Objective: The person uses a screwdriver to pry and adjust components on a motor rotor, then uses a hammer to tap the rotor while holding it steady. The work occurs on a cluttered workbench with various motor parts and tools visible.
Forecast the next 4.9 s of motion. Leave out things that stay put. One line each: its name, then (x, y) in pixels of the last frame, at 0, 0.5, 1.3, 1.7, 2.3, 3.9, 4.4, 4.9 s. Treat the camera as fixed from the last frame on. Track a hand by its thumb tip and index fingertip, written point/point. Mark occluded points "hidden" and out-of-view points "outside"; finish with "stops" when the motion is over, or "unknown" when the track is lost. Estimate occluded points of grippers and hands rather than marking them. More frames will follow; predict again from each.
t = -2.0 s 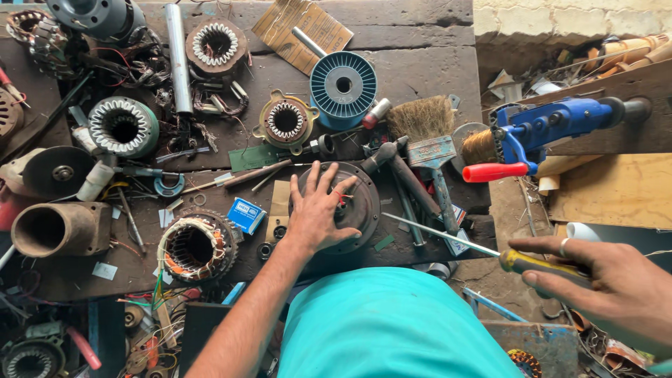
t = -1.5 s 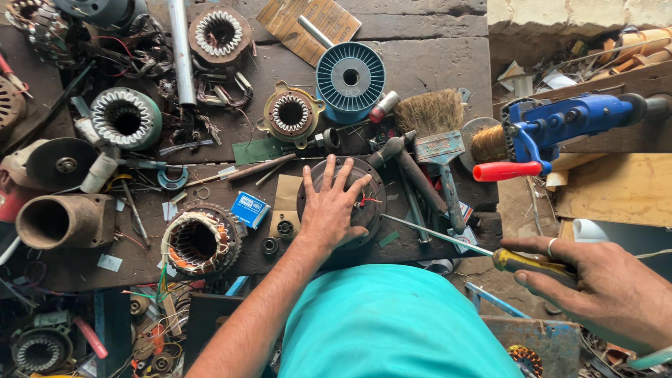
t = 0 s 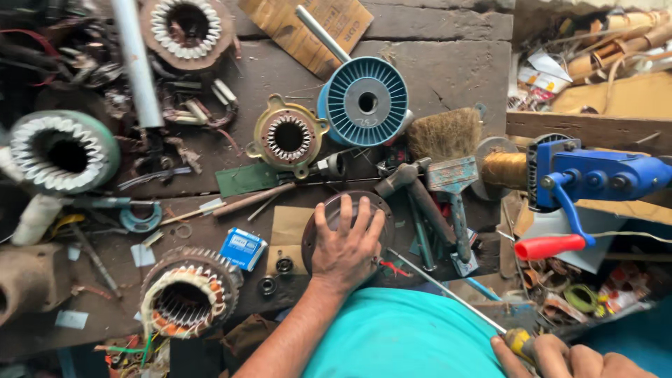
yellow-handled screwdriver: (483, 317) (484, 339) (516, 305) (522, 298) (499, 296) (479, 287) (477, 310) (476, 326)
round dark motor rotor housing with shaft and wires: (348, 235) (346, 240) (357, 242) (351, 231) (346, 227) (343, 225) stops
left hand: (374, 241)/(378, 209) (371, 247)/(376, 214) (366, 253)/(397, 213) (382, 228)/(368, 185) (380, 222)/(369, 188) (370, 217)/(367, 187) (366, 222)/(363, 195) (367, 220)/(364, 194)
right hand: (541, 367)/(501, 345) outside/(508, 371) (578, 346)/(533, 300) (569, 349)/(536, 295) (550, 348)/(518, 294) (530, 333)/(493, 301) unknown

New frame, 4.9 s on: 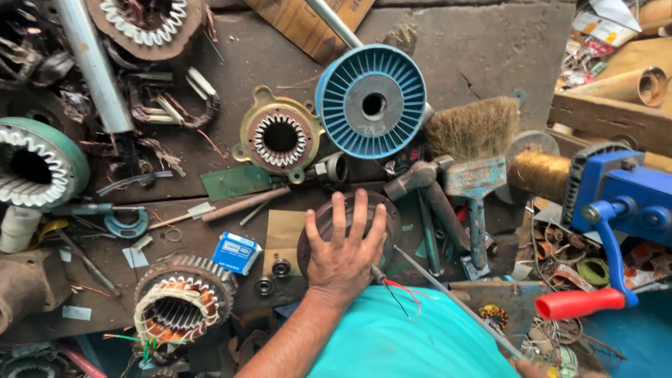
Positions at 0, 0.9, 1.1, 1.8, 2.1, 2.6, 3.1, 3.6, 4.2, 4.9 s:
yellow-handled screwdriver: (496, 335) outside outside outside outside (478, 341) (474, 337) (474, 329) outside outside
round dark motor rotor housing with shaft and wires: (349, 239) (361, 238) (358, 232) (356, 224) (355, 226) (348, 233) (345, 229) (347, 229) (354, 240) (349, 248)
left hand: (380, 232)/(379, 203) (397, 238)/(391, 194) (395, 224)/(390, 189) (398, 219)/(391, 184) (395, 221)/(392, 189) (385, 222)/(384, 195) (378, 223)/(379, 198) (382, 227)/(381, 202) (358, 242)/(360, 233) (346, 252)/(351, 244)
right hand: outside/(511, 348) outside/(579, 342) outside/(555, 350) outside/(532, 351) outside/(518, 350) outside/(496, 346) outside/(488, 360) outside/(505, 332) (558, 310)/(555, 270) (496, 298)/(492, 266)

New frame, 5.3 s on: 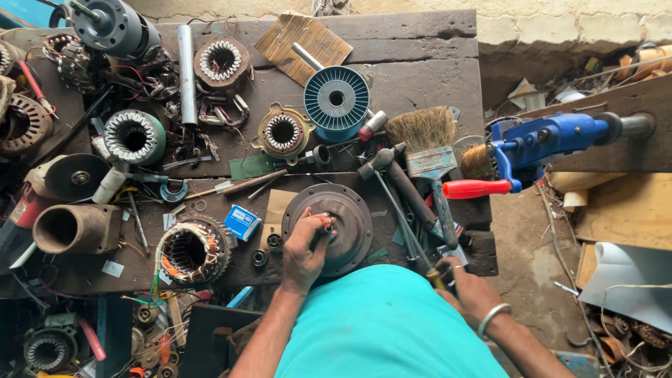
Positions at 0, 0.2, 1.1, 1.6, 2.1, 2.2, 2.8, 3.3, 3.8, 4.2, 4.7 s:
yellow-handled screwdriver: (420, 248) (417, 245) (359, 228) stops
hammer: (405, 189) (405, 189) (402, 175) (373, 213) (376, 224) (374, 212) (403, 198) (402, 201) stops
left hand: (329, 233)/(327, 223) (332, 231)/(327, 224) (346, 230)/(317, 207) (352, 255)/(306, 195) (344, 259)/(314, 191) (343, 253)/(321, 195) (346, 220)/(329, 218) (341, 228)/(336, 217) (340, 232)/(334, 215) (350, 232)/(329, 215) (339, 231)/(330, 219)
right hand: (437, 293)/(442, 265) (434, 288)/(431, 257) (395, 188)/(403, 169) (377, 226)/(360, 195) (380, 235)/(366, 206) (379, 229)/(371, 199) (402, 214)/(403, 192) (400, 218)/(401, 196) stops

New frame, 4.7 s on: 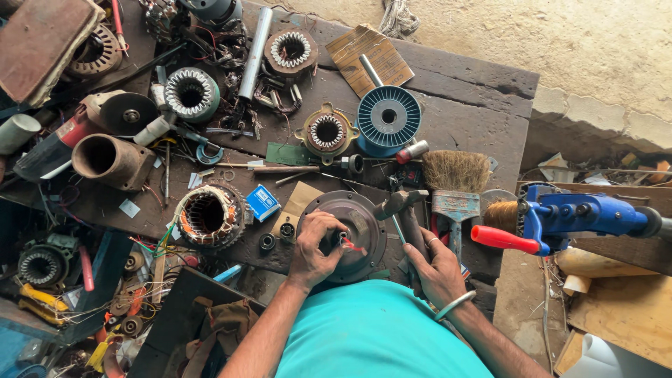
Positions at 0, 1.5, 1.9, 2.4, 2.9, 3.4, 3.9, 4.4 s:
hammer: (414, 236) (411, 216) (428, 215) (430, 220) (430, 222) (427, 229) (440, 239) (447, 232)
right hand: (408, 249)/(413, 229) (405, 210)/(405, 211) (420, 212)/(420, 220) (422, 219)/(419, 226) (423, 221)/(421, 227) (421, 231)/(415, 234) (430, 243)/(428, 245) (443, 233)/(438, 236)

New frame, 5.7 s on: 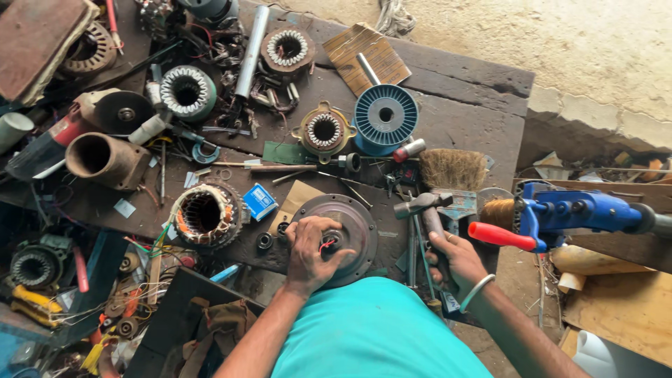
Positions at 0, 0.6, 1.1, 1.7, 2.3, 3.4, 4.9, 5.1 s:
hammer: (436, 234) (433, 236) (433, 237) (429, 240) (433, 236) (428, 246) stops
left hand: (350, 250)/(333, 229) (354, 246)/(332, 227) (351, 246)/(322, 214) (339, 241)/(338, 230) (349, 240)/(333, 233) (352, 246)/(324, 233) (338, 248)/(335, 229) (337, 245)/(336, 231)
right hand: (432, 233)/(429, 241) (428, 236)/(426, 245) (430, 237)/(426, 244) (424, 238)/(420, 245) (432, 234)/(426, 239) (423, 244)/(417, 248) stops

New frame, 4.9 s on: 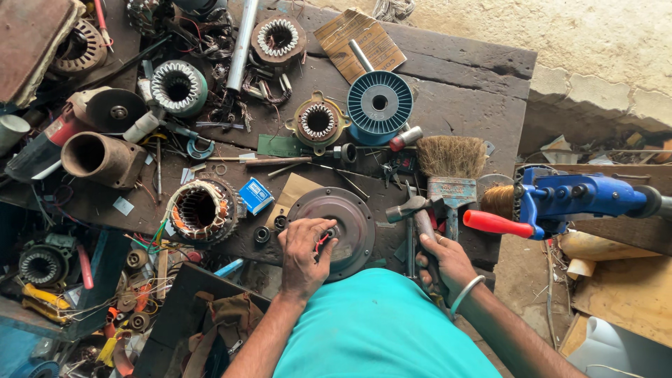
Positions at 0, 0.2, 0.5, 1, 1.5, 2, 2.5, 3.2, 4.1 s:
round dark motor rotor housing with shaft and wires: (330, 233) (329, 233) (329, 236) (342, 212) (341, 204) stops
left hand: (336, 241)/(333, 222) (336, 239)/(333, 225) (342, 238)/(325, 231) (353, 209)/(344, 203) (349, 206)/(349, 199) (353, 208)/(346, 197) (348, 206)/(342, 198) (349, 207)/(348, 197) (353, 202)/(343, 198)
right hand: (422, 235)/(416, 241) (421, 235)/(415, 241) (420, 234)/(414, 240) (427, 230)/(422, 235) (430, 228)/(426, 234) (426, 229)/(419, 236) (425, 233)/(417, 235) (426, 233)/(417, 236) (424, 218)/(414, 220)

